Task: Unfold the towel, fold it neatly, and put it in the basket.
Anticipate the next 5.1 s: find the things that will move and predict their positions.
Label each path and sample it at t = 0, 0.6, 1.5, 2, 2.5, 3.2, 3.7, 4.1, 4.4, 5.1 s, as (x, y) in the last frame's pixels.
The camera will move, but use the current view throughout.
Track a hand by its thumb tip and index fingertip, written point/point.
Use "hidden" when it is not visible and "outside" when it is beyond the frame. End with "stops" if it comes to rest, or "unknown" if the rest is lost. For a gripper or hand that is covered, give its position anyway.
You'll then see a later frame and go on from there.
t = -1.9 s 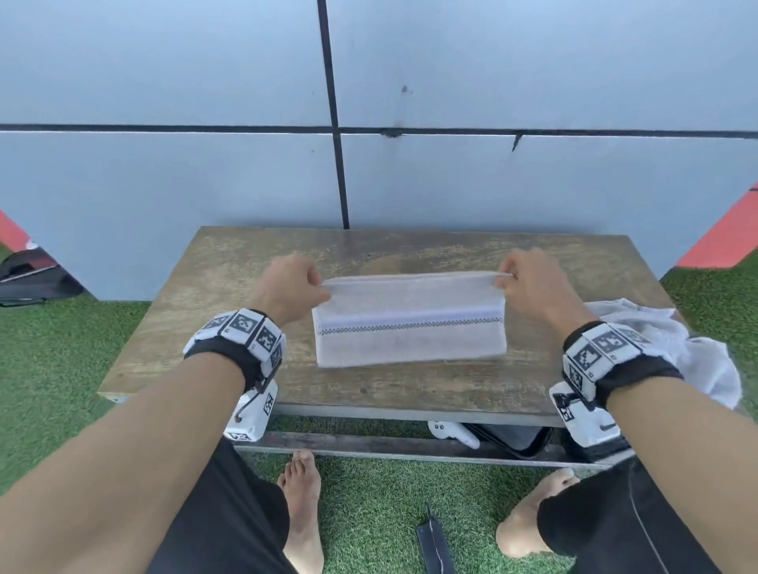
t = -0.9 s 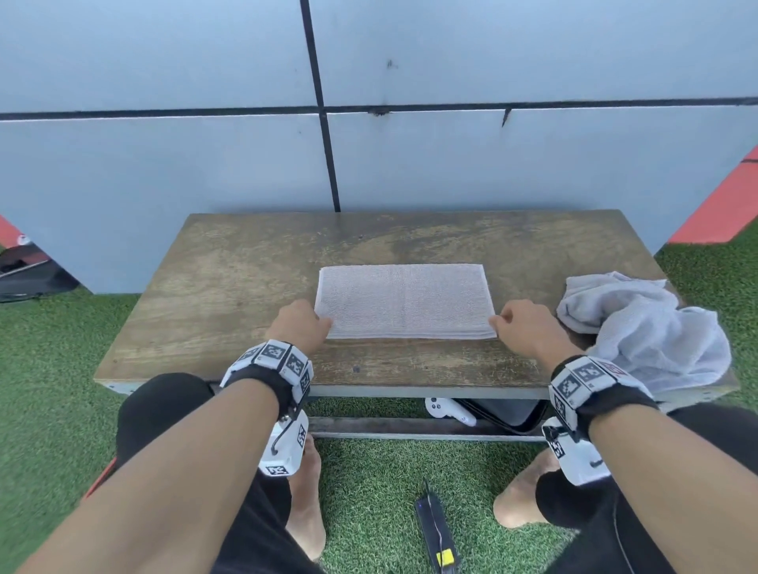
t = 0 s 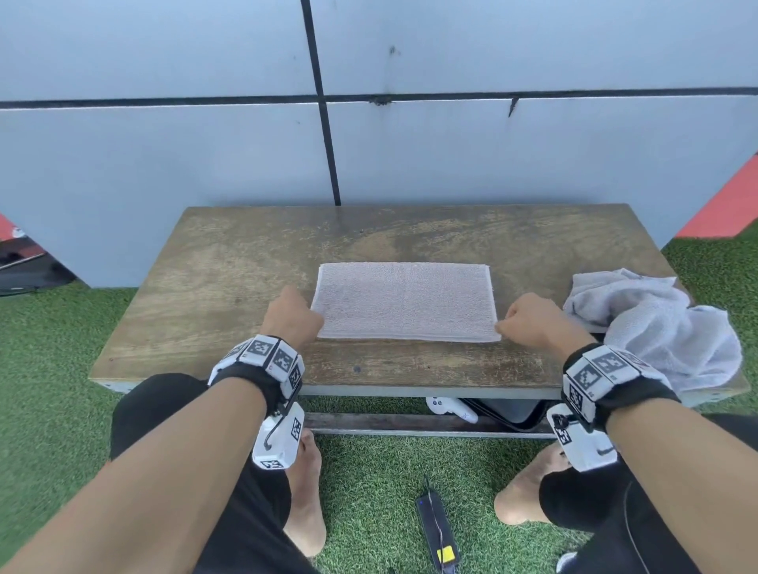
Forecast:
white towel with checkered stripe: (405, 302) (404, 300) (402, 300) (399, 301) (398, 303) (406, 319) (410, 313) (401, 355) (405, 349) (413, 344)
left hand: (307, 321)/(305, 317) (401, 294)/(399, 267) (378, 288)/(371, 263) (361, 288)/(353, 263) (357, 294)/(342, 270) (346, 373)/(377, 330) (369, 346)/(371, 341) (358, 309)/(353, 340) (371, 299)/(364, 327) (377, 287)/(368, 313)
right hand: (503, 329)/(517, 333) (410, 295)/(411, 269) (417, 294)/(432, 265) (431, 294)/(457, 266) (434, 311)/(444, 308) (446, 370)/(426, 319) (440, 373)/(420, 358) (435, 339)/(435, 355) (438, 332)/(445, 353) (449, 319)/(460, 330)

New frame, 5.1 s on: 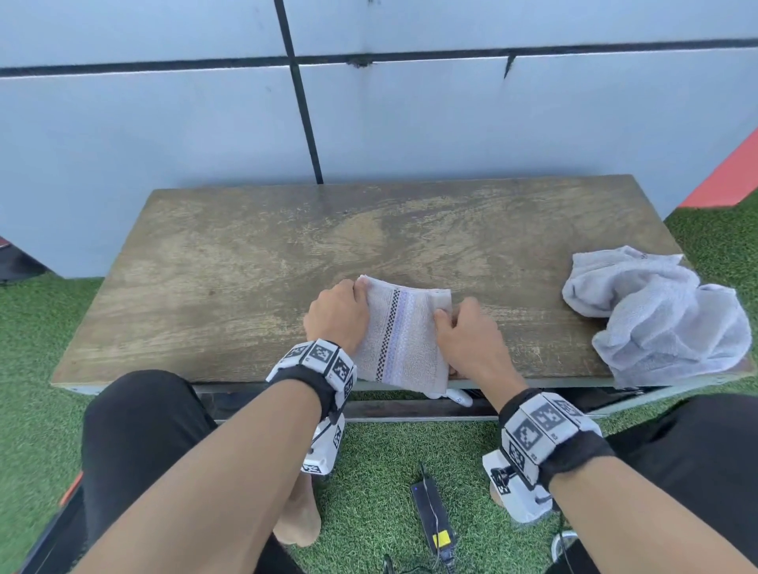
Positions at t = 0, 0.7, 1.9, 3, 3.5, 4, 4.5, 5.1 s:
white towel with checkered stripe: (403, 335) (396, 318) (388, 307) (70, 461) (154, 500) (159, 508) (165, 502) (160, 489)
left hand: (361, 274)/(354, 302) (373, 305)/(375, 296) (363, 318)/(367, 307) (5, 529)/outside (130, 528)/(130, 517) (140, 530)/(142, 516) (150, 537)/(146, 523) (75, 479)/(94, 477)
right hand: (441, 308)/(452, 319) (427, 306)/(436, 308) (431, 296)/(425, 324) (66, 442)/(51, 406) (134, 483)/(133, 484) (174, 481)/(160, 489) (191, 488)/(174, 479) (89, 462)/(97, 459)

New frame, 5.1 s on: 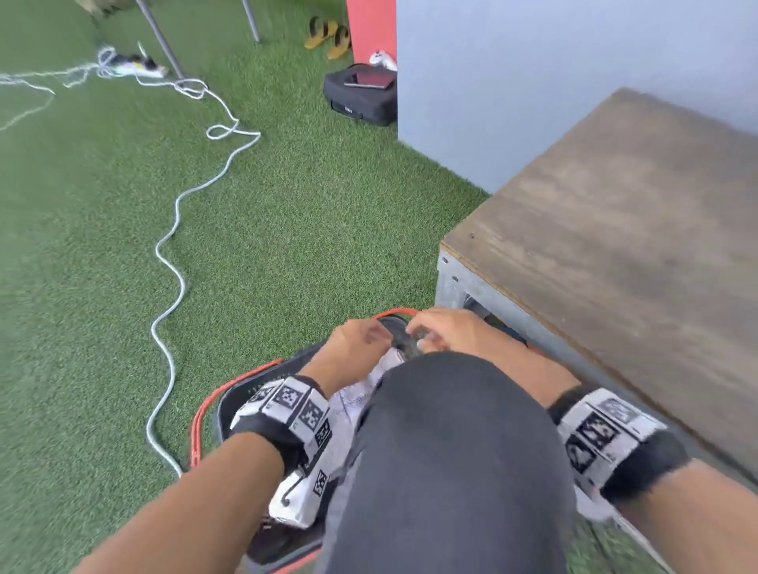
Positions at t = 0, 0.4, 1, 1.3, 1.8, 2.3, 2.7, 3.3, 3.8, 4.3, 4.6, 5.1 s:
left hand: (390, 344)/(393, 350) (613, 252)/(600, 263) unknown
right hand: (416, 342)/(410, 339) (712, 337)/(689, 326) unknown

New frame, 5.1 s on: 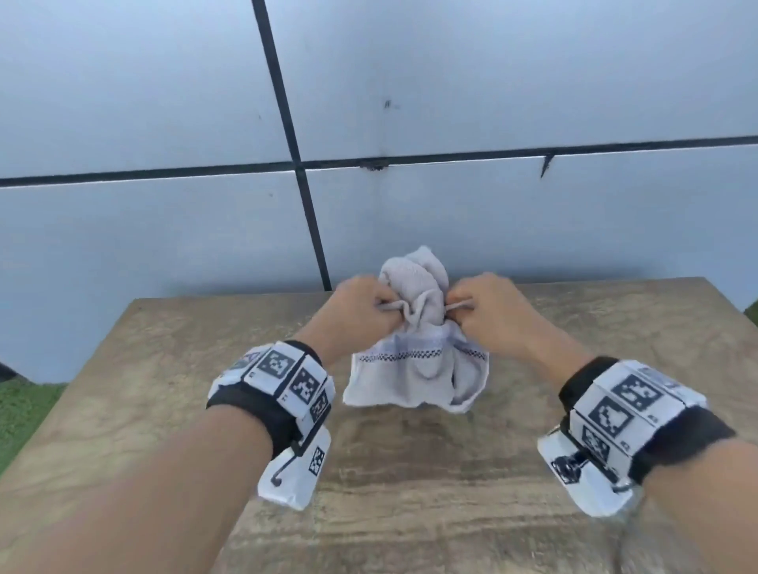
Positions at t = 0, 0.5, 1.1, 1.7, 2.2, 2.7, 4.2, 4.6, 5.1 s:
white towel with checkered stripe: (418, 337) (405, 213) (400, 206) (405, 335) (415, 436) outside (408, 416) (438, 458) (448, 454)
left hand: (395, 314)/(380, 327) (321, 148)/(323, 166) (290, 135)/(303, 143) (271, 338)/(271, 348) (232, 408)/(237, 427) outside (369, 328)/(372, 302) (478, 384)/(470, 377) (474, 340)/(474, 340)
right hand: (464, 322)/(464, 333) (511, 139)/(508, 150) (502, 136)/(499, 140) (550, 353)/(558, 376) (616, 412)/(613, 437) outside (461, 325)/(461, 326) (475, 393)/(480, 365) (491, 348)/(482, 344)

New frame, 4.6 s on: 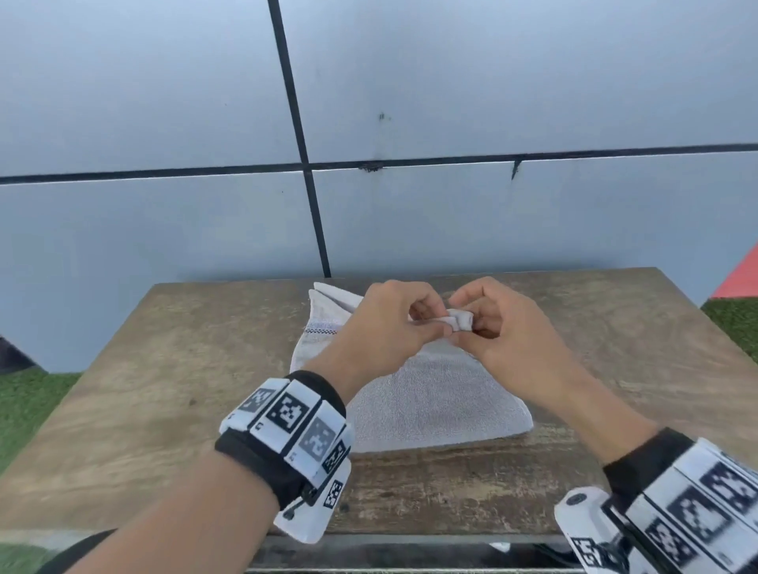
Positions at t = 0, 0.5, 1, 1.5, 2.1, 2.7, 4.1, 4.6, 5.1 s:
white towel with checkered stripe: (417, 385) (426, 383) (426, 384) (427, 386) (426, 387) (424, 386) (426, 388) (438, 388) (466, 420)
left hand: (449, 328)/(443, 322) (446, 293)/(446, 293) (449, 297)/(443, 297) (453, 302)/(447, 307) (448, 303)/(439, 308) (444, 306)/(438, 314) (445, 307)/(436, 318) (436, 333)/(416, 349) (449, 382)/(428, 392)
right hand: (446, 334)/(449, 309) (460, 299)/(452, 296) (460, 301)/(448, 300) (463, 306)/(451, 305) (458, 304)/(449, 306) (455, 306)/(445, 309) (450, 305)/(449, 308) (479, 287)/(472, 296) (508, 297)/(499, 308)

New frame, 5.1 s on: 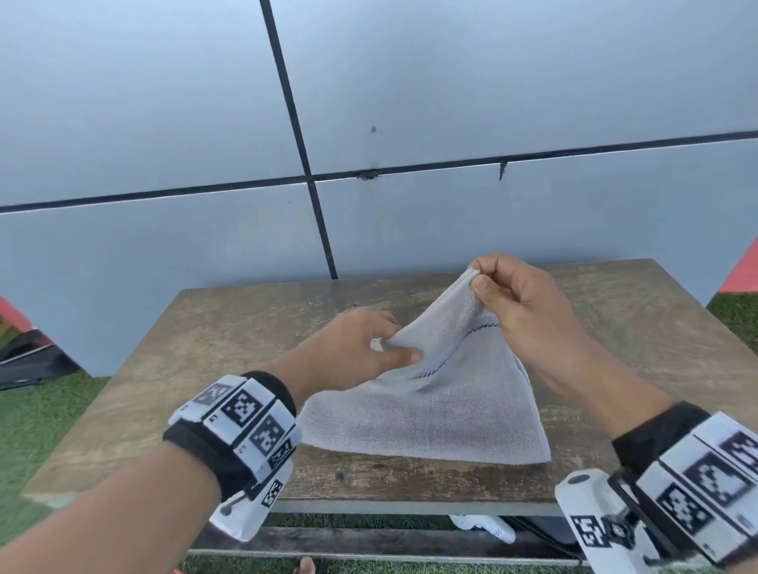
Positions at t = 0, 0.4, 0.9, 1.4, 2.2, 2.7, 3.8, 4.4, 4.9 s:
white towel with checkered stripe: (438, 388) (442, 381) (459, 392) (448, 370) (435, 340) (411, 232) (418, 411) (416, 418) (407, 413)
left hand: (424, 356)/(408, 367) (398, 336)/(393, 328) (403, 375)/(391, 382) (327, 313)/(321, 320) (299, 243)/(306, 227) (265, 169)/(264, 193) (320, 367)/(311, 380) (322, 374)/(313, 378) (292, 368)/(289, 373)
right hand: (472, 279)/(463, 288) (494, 259)/(484, 268) (502, 251)/(492, 260) (562, 236)/(544, 240) (597, 203)/(575, 220) (607, 144)/(595, 158) (504, 349)/(514, 361) (494, 361)/(500, 368) (511, 351)/(507, 356)

